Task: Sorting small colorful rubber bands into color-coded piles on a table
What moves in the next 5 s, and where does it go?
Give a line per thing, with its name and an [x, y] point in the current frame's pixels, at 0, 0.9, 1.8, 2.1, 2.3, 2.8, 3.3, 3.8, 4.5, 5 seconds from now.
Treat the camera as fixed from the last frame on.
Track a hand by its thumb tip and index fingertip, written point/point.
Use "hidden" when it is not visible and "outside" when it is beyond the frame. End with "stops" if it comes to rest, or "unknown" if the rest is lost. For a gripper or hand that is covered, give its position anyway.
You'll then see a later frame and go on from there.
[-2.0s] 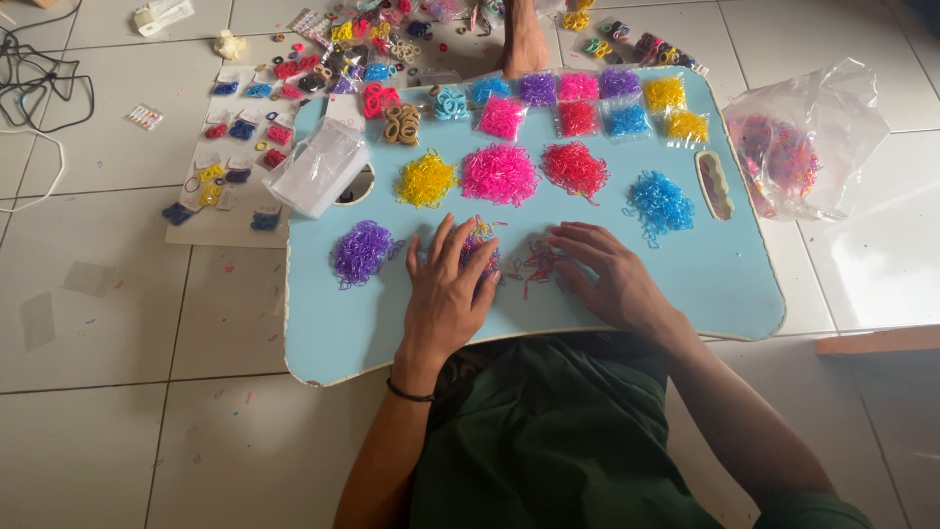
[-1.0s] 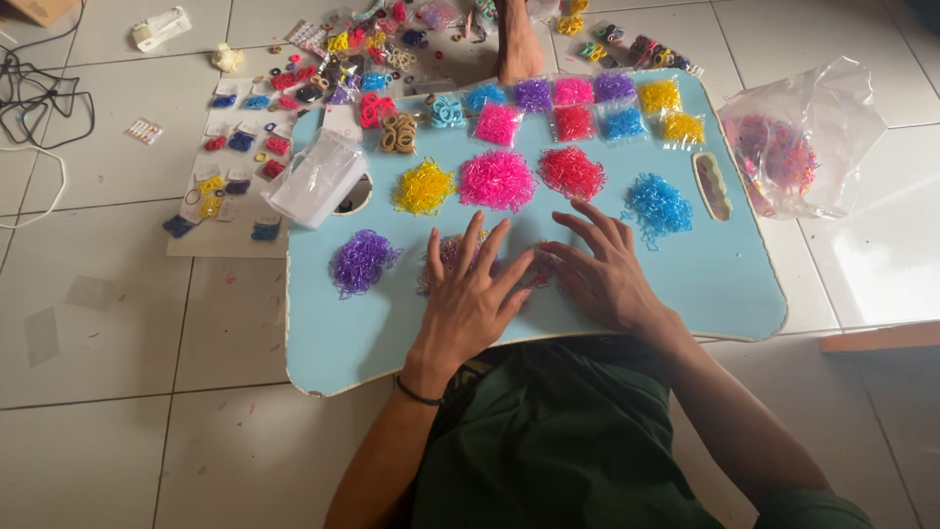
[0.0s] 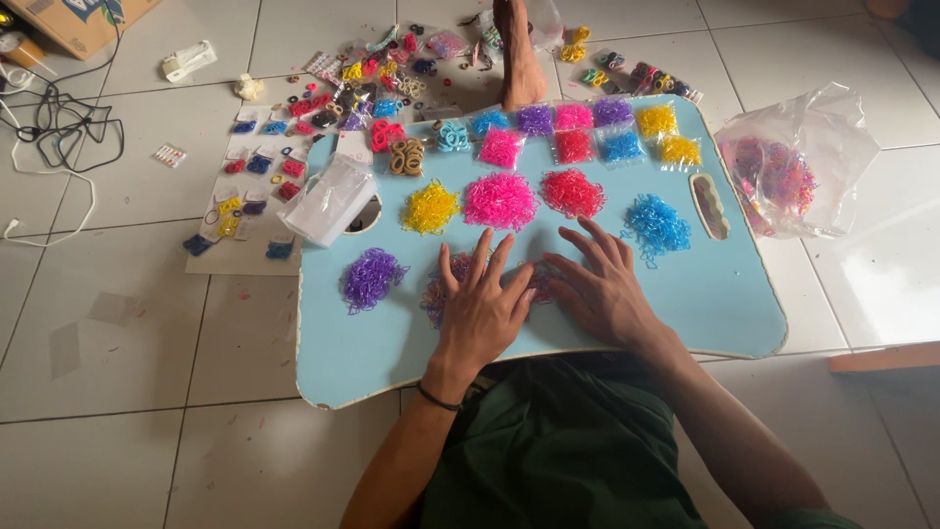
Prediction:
left hand: [532, 289]/[530, 268] [530, 292]/[531, 276] [529, 289]/[529, 273] [530, 290]/[529, 274] [530, 290]/[530, 273] [530, 291]/[531, 273] [528, 292]/[531, 275] [529, 292]/[531, 275] [506, 281]/[522, 260] [511, 295]/[527, 287]
right hand: [555, 283]/[545, 256] [560, 260]/[564, 255] [581, 249]/[579, 234] [591, 247]/[593, 234] [589, 258]/[584, 250] [585, 249]/[588, 244] [552, 266]/[552, 258] [653, 219]/[643, 210] [547, 279]/[534, 255] [561, 285]/[542, 270]

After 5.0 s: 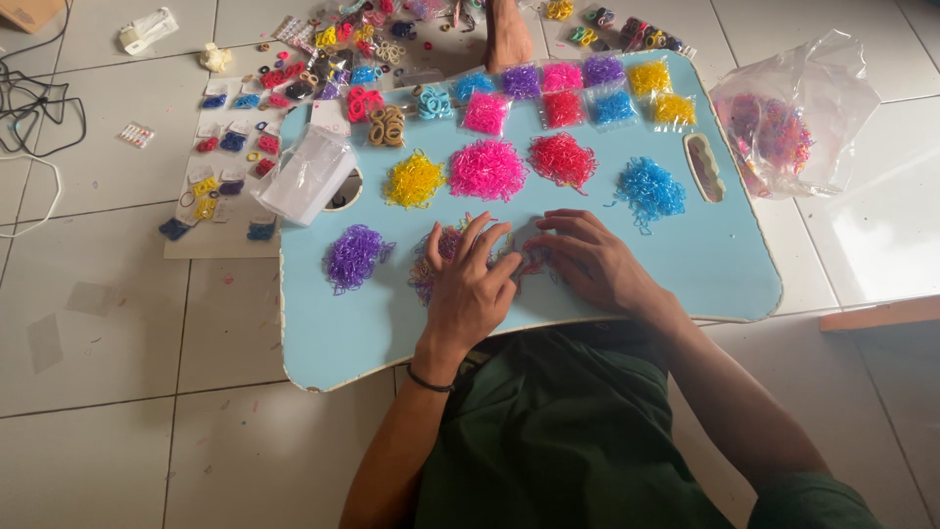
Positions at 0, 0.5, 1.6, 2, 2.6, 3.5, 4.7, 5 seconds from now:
small bunch of mixed-color rubber bands: [535, 260] [540, 254] [551, 260] [551, 260] [551, 260] [499, 259] hidden hidden
left hand: [500, 270]/[517, 260] [502, 271]/[519, 257] [509, 271]/[520, 258] [505, 274]/[520, 254] [499, 267]/[517, 239] [478, 255]/[493, 221] [536, 190]/[530, 163] [593, 216]/[574, 206]
right hand: [552, 257]/[532, 242] [551, 265]/[531, 256] [544, 237]/[551, 231] [653, 184]/[659, 181] [632, 203]/[638, 206] [496, 271]/[490, 246] [515, 266]/[505, 259] [519, 269]/[510, 255]

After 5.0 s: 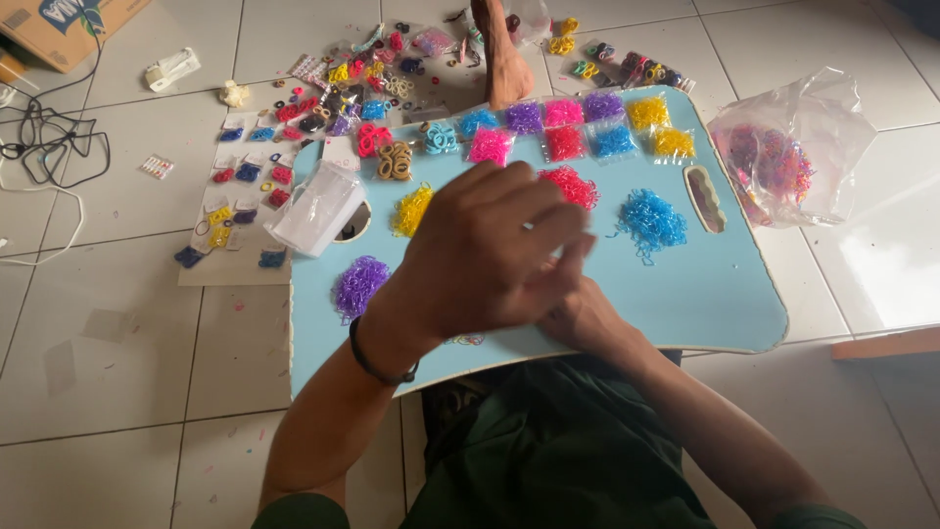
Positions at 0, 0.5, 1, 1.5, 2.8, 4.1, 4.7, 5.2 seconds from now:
right hand: [521, 295]/[512, 280] [512, 294]/[501, 286] [511, 296]/[500, 289] [533, 289]/[526, 284] [532, 308]/[535, 270] [572, 298]/[561, 281] [552, 314]/[552, 263] [536, 287]/[523, 263]

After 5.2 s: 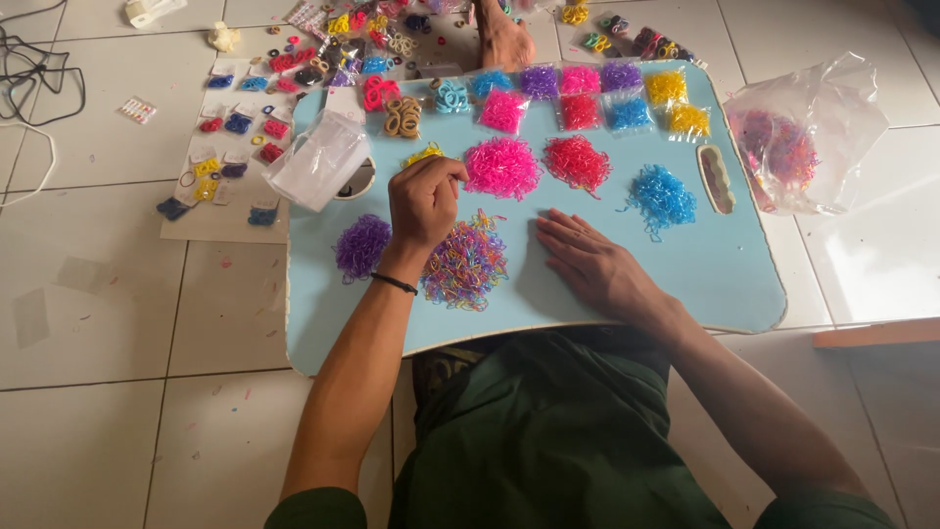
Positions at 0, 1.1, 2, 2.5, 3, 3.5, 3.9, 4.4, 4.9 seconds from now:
left hand: [441, 165]/[466, 183] [435, 160]/[458, 178] [515, 241]/[517, 233] [515, 238]/[516, 235] [517, 243]/[520, 241] [518, 253]/[520, 251] [512, 249]/[518, 245] [507, 245]/[508, 243] [519, 239]/[529, 234]
right hand: [545, 262]/[534, 237] [505, 244]/[485, 237] [553, 263]/[539, 257] [567, 256]/[547, 246] [572, 268]/[547, 256] [602, 241]/[577, 225] [564, 260]/[548, 253] [571, 256]/[553, 247] [586, 247]/[566, 236]

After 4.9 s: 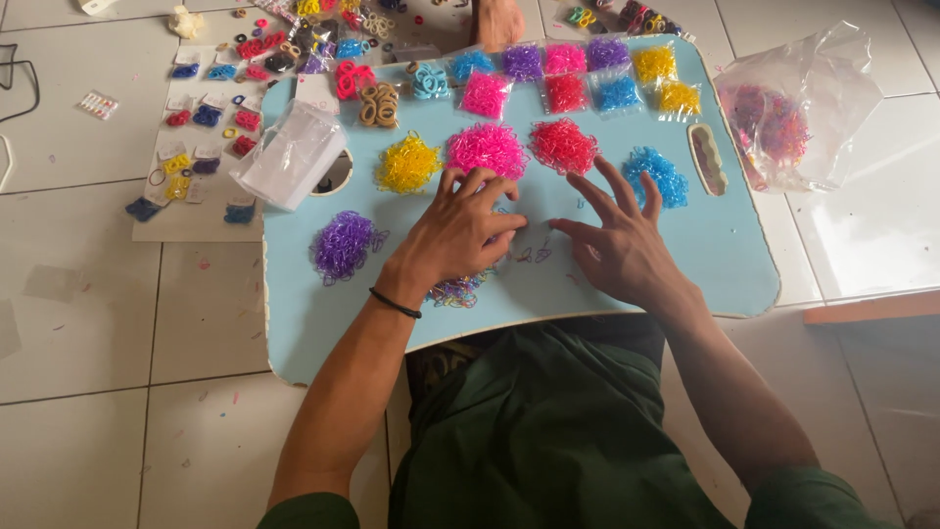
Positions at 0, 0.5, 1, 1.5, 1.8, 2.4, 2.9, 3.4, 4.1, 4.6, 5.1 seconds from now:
left hand: [507, 232]/[517, 226] [489, 222]/[488, 222] [497, 227]/[503, 218] [523, 252]/[536, 241] [527, 259]/[541, 250] [496, 228]/[500, 227] [483, 226]/[497, 229] [478, 227]/[497, 236] [495, 241]/[516, 239] [502, 243]/[518, 243] [505, 230]/[517, 225]
right hand: [576, 237]/[555, 226] [538, 232]/[511, 217] [589, 211]/[583, 205] [577, 236]/[557, 223] [645, 211]/[618, 193] [600, 233]/[573, 229] [546, 245]/[515, 238] [559, 257]/[524, 256] [570, 245]/[532, 236] [581, 239]/[539, 229] [611, 198]/[615, 196]

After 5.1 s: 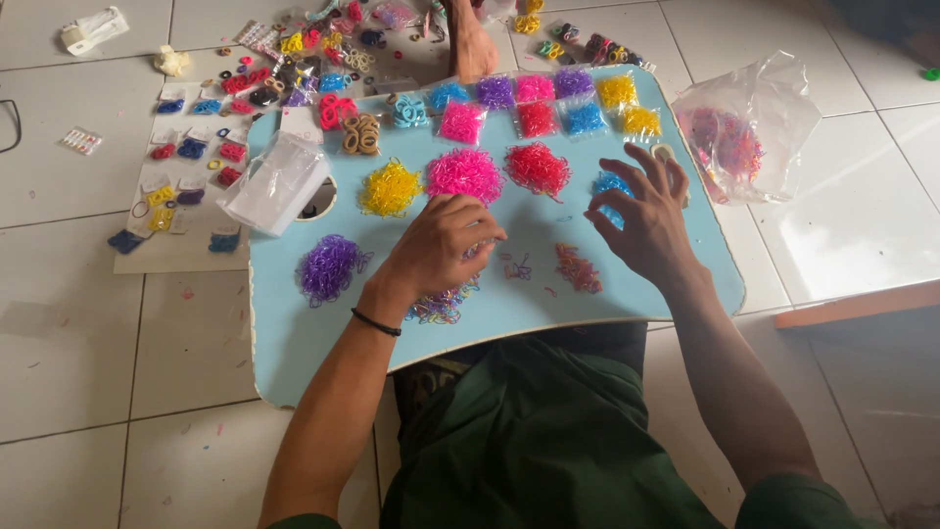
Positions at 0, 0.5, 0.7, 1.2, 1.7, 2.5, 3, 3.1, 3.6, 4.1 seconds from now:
left hand: [487, 245]/[498, 240] [469, 233]/[475, 228] [462, 224]/[469, 217] [457, 223]/[466, 216] [459, 224]/[467, 215] [458, 238]/[464, 222] [454, 242]/[464, 230] [455, 243]/[464, 228] [471, 248]/[473, 219] [460, 227]/[455, 221]
right hand: [586, 212]/[589, 210] [581, 224]/[576, 221] [506, 256]/[490, 249] [504, 250]/[501, 248] [504, 249]/[490, 248] [502, 246]/[485, 239] [503, 249]/[475, 244] [508, 250]/[477, 244] [521, 246]/[494, 239] [505, 247]/[469, 238]

